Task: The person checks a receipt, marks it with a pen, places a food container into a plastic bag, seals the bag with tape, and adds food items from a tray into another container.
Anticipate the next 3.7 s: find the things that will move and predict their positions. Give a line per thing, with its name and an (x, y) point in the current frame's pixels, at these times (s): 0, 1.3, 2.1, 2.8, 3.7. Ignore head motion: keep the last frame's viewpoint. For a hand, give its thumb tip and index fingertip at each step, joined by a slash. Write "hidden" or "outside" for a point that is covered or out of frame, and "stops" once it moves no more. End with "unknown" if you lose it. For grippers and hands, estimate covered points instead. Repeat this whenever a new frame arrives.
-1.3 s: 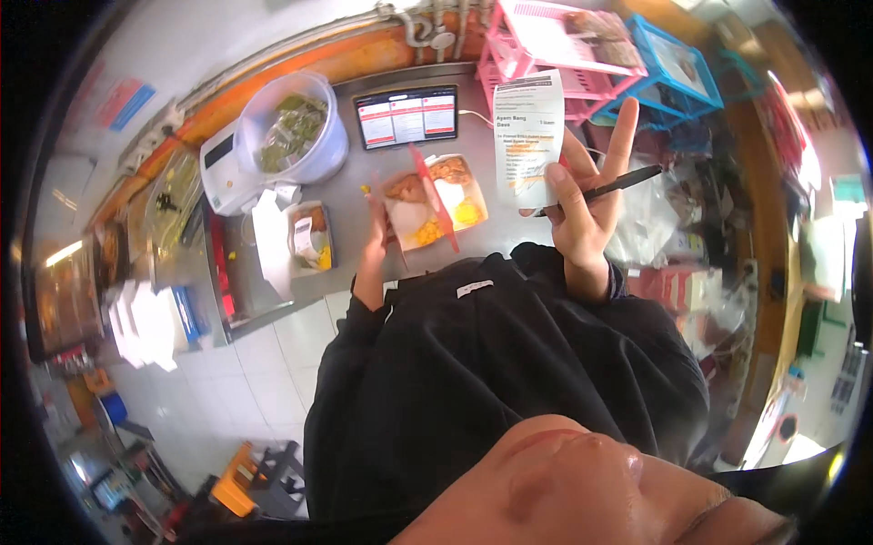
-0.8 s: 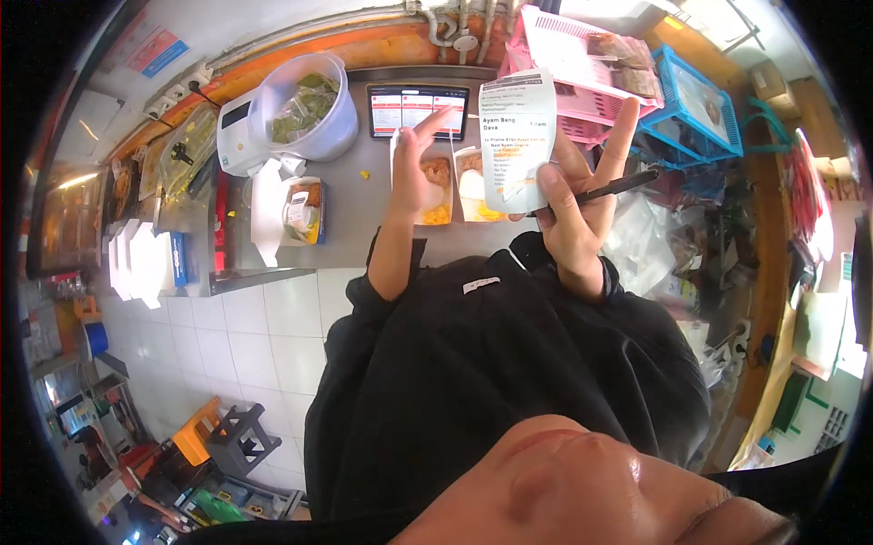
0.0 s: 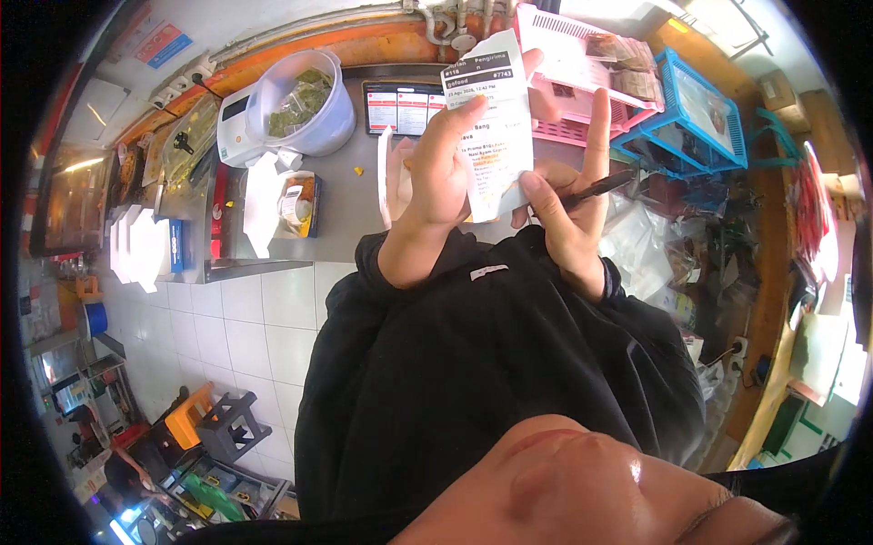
printed paper receipt: (491, 129) (446, 130) (474, 130) (555, 139) hidden
black pen: (584, 195) (601, 204) (604, 217) (572, 180) hidden
left hand: (469, 96)/(525, 63) (348, 89)/(493, 43) (376, 80)/(520, 46) (472, 77)/(593, 82) (526, 158)/(510, 165)
right hand: (531, 177)/(605, 109) (582, 200)/(547, 172) (528, 204)/(529, 189) (560, 179)/(563, 181) (612, 170)/(612, 178)

